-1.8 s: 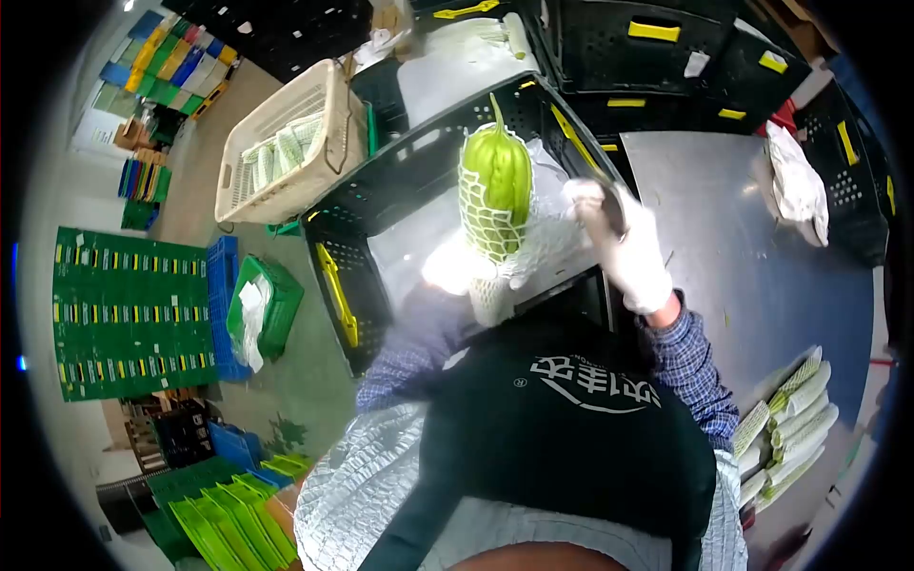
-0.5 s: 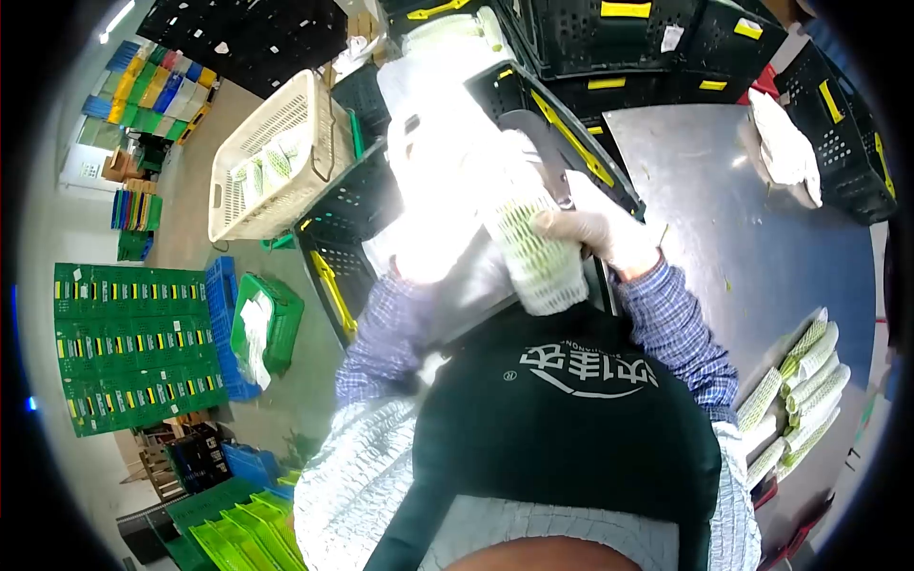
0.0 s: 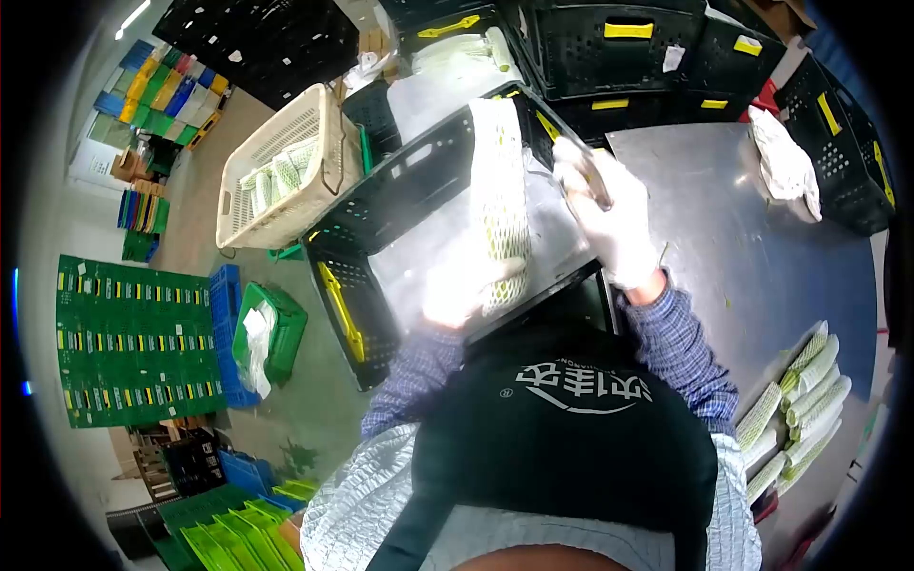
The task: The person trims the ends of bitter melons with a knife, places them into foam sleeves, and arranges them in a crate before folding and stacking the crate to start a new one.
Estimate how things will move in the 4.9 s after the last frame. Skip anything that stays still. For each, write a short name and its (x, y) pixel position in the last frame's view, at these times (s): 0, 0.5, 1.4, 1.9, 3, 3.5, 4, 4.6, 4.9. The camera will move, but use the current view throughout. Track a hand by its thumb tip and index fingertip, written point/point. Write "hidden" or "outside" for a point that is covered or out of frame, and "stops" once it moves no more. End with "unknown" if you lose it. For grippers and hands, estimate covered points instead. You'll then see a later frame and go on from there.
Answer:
bitter melon in foam net sleeve: (500, 207) (500, 203) (549, 220) (641, 197) (754, 461) hidden hidden hidden hidden
curved knife with wooden handle: (593, 177) (497, 306) (481, 355) (632, 259) hidden hidden hidden hidden hidden
black folding crate with yellow latches: (450, 240) (450, 240) (450, 240) (450, 240) (490, 236) (461, 247) (410, 233) (412, 219) (417, 227)
left hand: (516, 263)/(513, 227) (515, 278)/(509, 229) (527, 269)/(513, 210) (629, 275)/(631, 226) (436, 251)/(419, 226) (334, 303)/(333, 307) (341, 298)/(348, 306) (473, 354)/(474, 302) (478, 345)/(476, 341)
right hand: (560, 188)/(558, 141) (535, 265)/(500, 240) (507, 311)/(481, 306) (615, 258)/(636, 221) (746, 440)/(772, 439) (707, 265)/(725, 244) (568, 154)/(582, 156) (409, 143)/(409, 123) (419, 168)/(421, 149)

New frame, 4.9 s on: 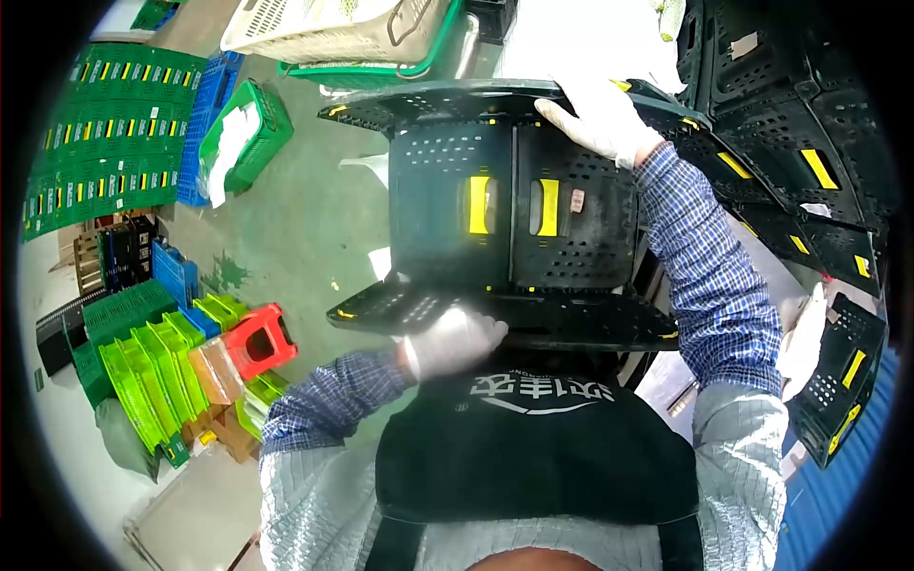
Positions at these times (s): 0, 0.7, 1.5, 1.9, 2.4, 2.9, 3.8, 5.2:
black folding crate with yellow latches: (511, 211) (512, 215) (499, 205) (504, 202) (495, 206) (360, 235) (187, 191) outside
left hand: (483, 339)/(485, 334) (538, 255)/(546, 217) (452, 299)/(438, 282) (416, 150)/(375, 125) (399, 220)/(389, 233) (285, 271)/(291, 261) (173, 274)/(179, 270) (163, 66)/(174, 62)
right hand: (544, 105)/(557, 80) (545, 119)/(557, 102) (641, 271)/(648, 241) (635, 214)/(658, 193) (638, 203)/(638, 224) (527, 260)/(528, 247) (235, 110)/(254, 101) outside

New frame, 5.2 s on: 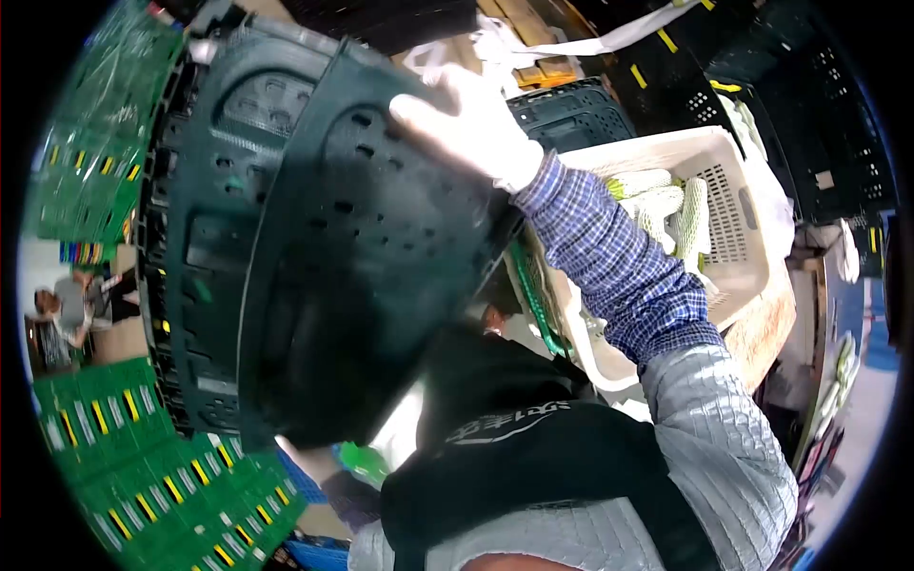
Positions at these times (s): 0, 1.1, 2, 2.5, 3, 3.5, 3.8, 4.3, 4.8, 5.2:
black folding crate with yellow latches: (321, 236) (544, 139) (584, 132) stops
left hand: (283, 439)/(288, 416) (474, 119)/(483, 134) (463, 154)/(461, 156) (583, 308)/(584, 287) (558, 284)/(565, 268) (697, 362)/(711, 339) (701, 376)/(714, 357) (669, 371)/(675, 336) (664, 360)/(686, 344) (648, 363)/(662, 335)
right hand: (392, 117)/(423, 97) (623, 81)/(640, 97) (681, 323)/(699, 309) (522, 510)/(529, 510) (532, 517)/(535, 516) (612, 523)/(612, 522) (625, 537)/(623, 536) (665, 526)/(667, 522) (615, 547)/(614, 547) (683, 508)/(683, 505)

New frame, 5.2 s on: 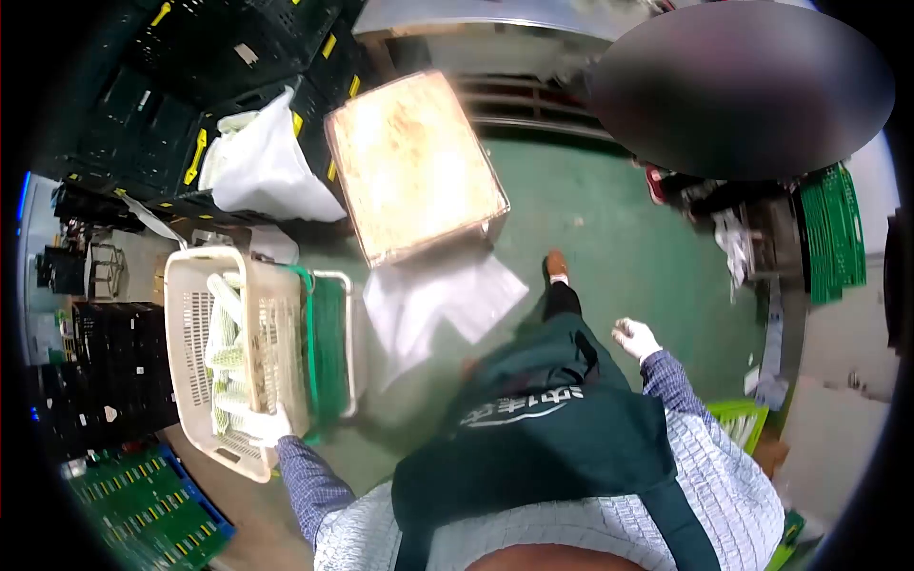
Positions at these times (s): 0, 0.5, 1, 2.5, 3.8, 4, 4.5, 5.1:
black crate full of sleeved bitter melons: hidden outside outside hidden (252, 4) outside outside outside
left hand: (279, 406)/(234, 409) (416, 313)/(384, 325) (324, 93)/(296, 100) unknown
right hand: (612, 334)/(617, 324) (648, 136)/(650, 133) (503, 13)/(498, 13) unknown

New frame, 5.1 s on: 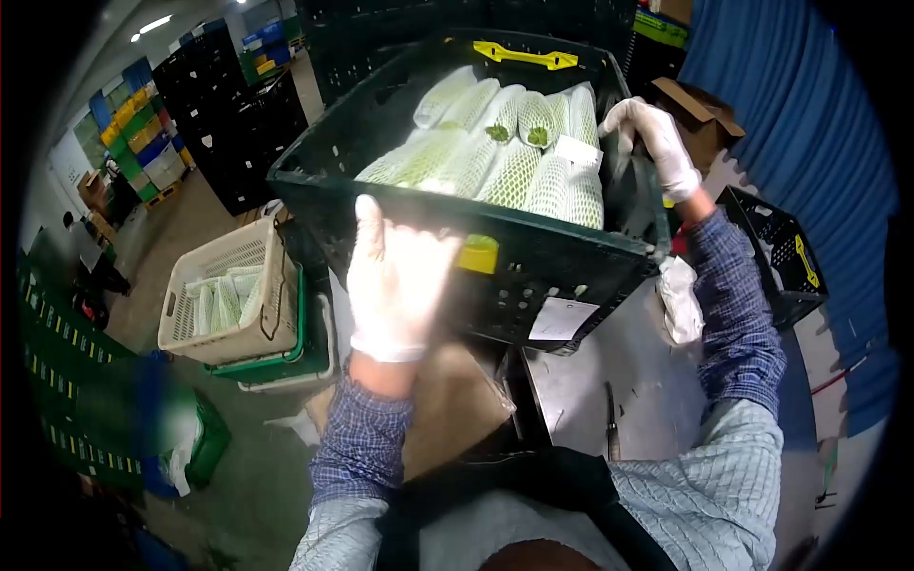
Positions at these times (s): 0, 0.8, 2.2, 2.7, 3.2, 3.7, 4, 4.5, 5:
black crate full of sleeved bitter melons: (486, 178) (460, 334) (427, 418) (438, 391) stops
bitter melon in foam net sleeve: hidden hidden (443, 305) (443, 305) (472, 306) (509, 342) (476, 360) (431, 393) (492, 374)
left hand: (353, 203)/(398, 184) (259, 311)/(272, 302) (262, 422)/(266, 433) (441, 339)/(435, 311) (463, 330)/(451, 298) (465, 388)/(453, 357) (499, 420)/(469, 359) (505, 446)/(478, 386) (513, 408)/(485, 346)
right hand: (640, 103)/(613, 124) (631, 144)/(640, 151) (535, 269)/(548, 264) (601, 375)/(601, 396) (630, 395)/(635, 402) (562, 320)/(567, 257) (533, 383)/(527, 368) (486, 476)/(477, 472) (508, 446)/(494, 443)

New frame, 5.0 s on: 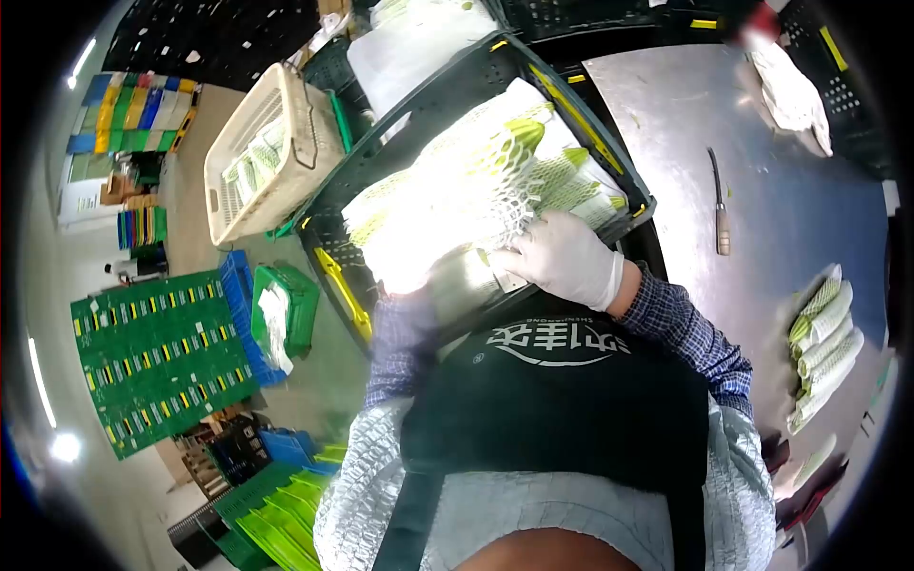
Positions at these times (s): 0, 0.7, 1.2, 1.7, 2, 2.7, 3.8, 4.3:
curved knife with wooden handle: (720, 203) (731, 203) (654, 193) (500, 190) (709, 116) (462, 157) hidden hidden
bitter melon in foam net sleeve: (486, 186) (442, 154) (472, 187) (457, 216) (450, 232) (447, 278) (786, 351) (751, 426)
left hand: (498, 223)/(477, 157) (414, 141)/(429, 121) (463, 151)/(463, 135) (461, 201)/(457, 171) (475, 218)/(446, 187) (479, 203)/(512, 186) (641, 180)/(689, 217) (462, 176)/(459, 171)
right hand: (518, 258)/(505, 255) (727, 213)/(739, 208) (635, 199)/(640, 176) (556, 203)/(535, 177) (685, 142)/(686, 113) (466, 196)/(471, 184) (680, 279)/(710, 245) (754, 417)/(775, 426)

